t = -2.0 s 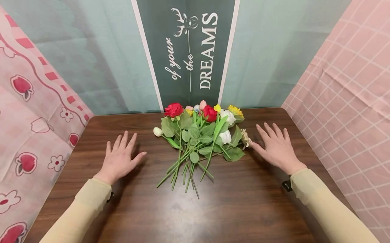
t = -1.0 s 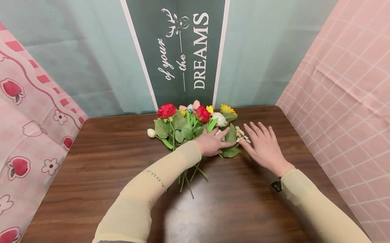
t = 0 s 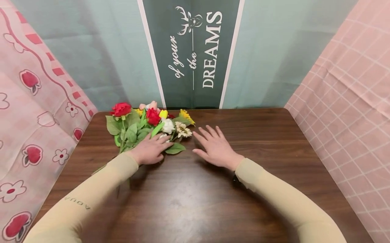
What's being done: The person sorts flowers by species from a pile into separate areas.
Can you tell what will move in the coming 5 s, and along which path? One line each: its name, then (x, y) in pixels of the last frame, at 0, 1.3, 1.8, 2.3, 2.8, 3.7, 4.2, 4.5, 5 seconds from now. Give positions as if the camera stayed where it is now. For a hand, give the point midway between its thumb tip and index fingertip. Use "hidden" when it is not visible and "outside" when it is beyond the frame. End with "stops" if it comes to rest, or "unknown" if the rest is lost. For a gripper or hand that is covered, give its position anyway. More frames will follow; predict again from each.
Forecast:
pile of mixed artificial flowers: (139, 133) (103, 127) (107, 136) stops
yellow tulip: (157, 129) (126, 120) (121, 130) (120, 132) (159, 116) (216, 119) (216, 117) (216, 118) (264, 123)
wide red rose: (123, 124) (88, 125) stops
beige sunflower: (179, 133) (149, 127) stops
white rose: (167, 127) (135, 120) stops
leafy red rose: (152, 120) (117, 117) stops
yellow sunflower: (185, 119) (151, 111) stops
left hand: (171, 149) (139, 137) (113, 144) (111, 160) (158, 140) (215, 147) (216, 151) (219, 151) (230, 160)
right hand: (197, 142) (177, 140) (225, 143) (236, 148) (224, 136) (215, 133) (216, 130) (217, 130) (270, 130)

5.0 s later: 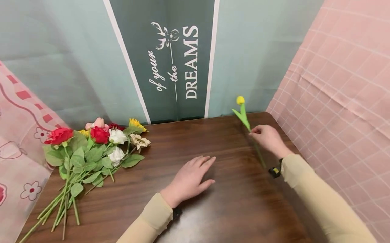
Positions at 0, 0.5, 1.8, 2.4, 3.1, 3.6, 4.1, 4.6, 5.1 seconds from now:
yellow tulip: (249, 128) (266, 136) stops
wide red rose: (66, 152) (66, 152) (66, 152) (66, 155) (187, 128) (194, 124) (196, 125) (228, 136) (226, 138)
right hand: (255, 135) (277, 143) (161, 166) (163, 167) (190, 137) (195, 133) (198, 137) (235, 146) (235, 146)

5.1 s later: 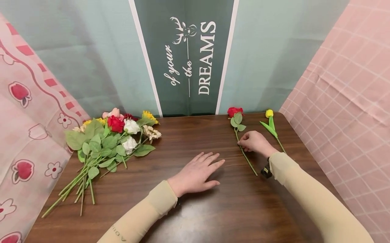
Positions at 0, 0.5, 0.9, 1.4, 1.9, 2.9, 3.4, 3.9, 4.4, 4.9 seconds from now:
beige sunflower: (144, 141) (144, 141) (144, 141) (144, 141) (145, 142) (212, 120) (209, 122) (208, 121) (202, 133) (193, 138)
left hand: (226, 173) (191, 160) (139, 148) (116, 168) (115, 171) (202, 154) (212, 159) (212, 160) (189, 163) (172, 169)
right hand: (245, 145) (236, 137) (200, 152) (165, 174) (173, 168) (210, 134) (213, 133) (211, 135) (206, 144) (196, 145)

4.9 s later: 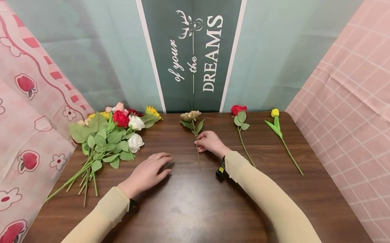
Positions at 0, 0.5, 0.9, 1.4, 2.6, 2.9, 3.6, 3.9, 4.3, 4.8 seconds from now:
white rose: (135, 124) (135, 124) (135, 124) (135, 124) (130, 139) (161, 136) (215, 123) (215, 122) (217, 121) (220, 128)
left hand: (174, 166) (158, 159) (113, 150) (90, 166) (107, 158) (150, 153) (215, 150) (218, 153) (221, 157) (225, 160)
right hand: (199, 143) (204, 142) (197, 145) (164, 173) (177, 165) (191, 151) (217, 134) (218, 134) (220, 132) (223, 135)

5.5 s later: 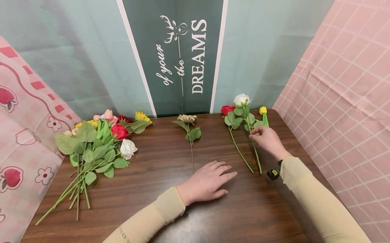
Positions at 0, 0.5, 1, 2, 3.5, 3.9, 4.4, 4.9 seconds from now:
white rose: (250, 130) (244, 136) stops
leafy red rose: (115, 137) (115, 137) (115, 137) (115, 137) (181, 132) (205, 133) (212, 129) (210, 126)
left hand: (237, 184) (235, 187) (210, 174) (81, 173) (178, 148) (206, 150) (211, 160) (214, 162)
right hand: (256, 136) (250, 142) (255, 139) (159, 174) (198, 141) (205, 139) (211, 134) (212, 134)

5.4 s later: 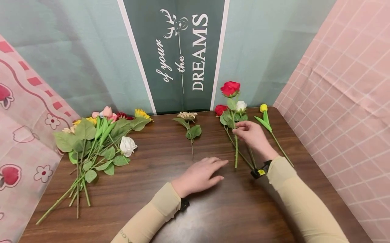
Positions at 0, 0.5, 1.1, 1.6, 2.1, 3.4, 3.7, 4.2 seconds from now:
leafy red rose: (233, 122) (242, 133) (243, 134) (243, 129) stops
yellow sunflower: (138, 122) (138, 122) (138, 122) (138, 122) (138, 122) (135, 126) (140, 118) (198, 114)
left hand: (230, 170) (238, 181) unknown
right hand: (238, 129) (249, 138) (251, 135) (236, 134) (191, 151) (164, 165) (175, 153) (202, 129)

